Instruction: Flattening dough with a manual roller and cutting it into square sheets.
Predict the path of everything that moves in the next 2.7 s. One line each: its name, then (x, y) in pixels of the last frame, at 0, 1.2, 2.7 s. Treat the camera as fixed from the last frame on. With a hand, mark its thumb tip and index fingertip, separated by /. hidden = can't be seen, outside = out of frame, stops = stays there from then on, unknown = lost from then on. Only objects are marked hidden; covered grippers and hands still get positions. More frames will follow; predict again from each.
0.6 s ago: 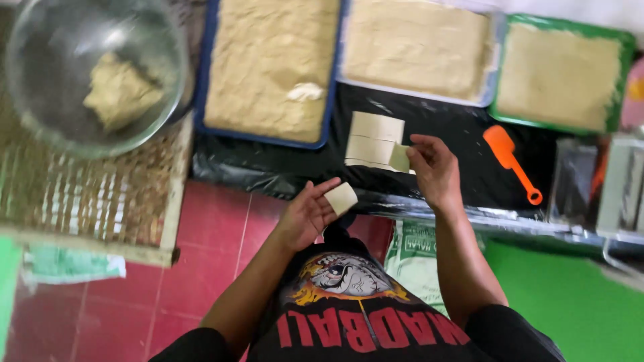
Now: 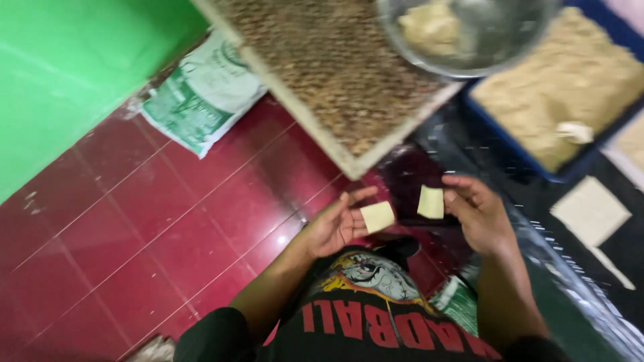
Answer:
square dough sheet: (377, 216) (166, 79) (111, 12)
square dough sheet: (431, 202) (194, 7) outside
left hand: (345, 191)/(376, 189) (130, 73)/(160, 66) outside/(112, 2)
right hand: (448, 195)/(445, 181) outside outside

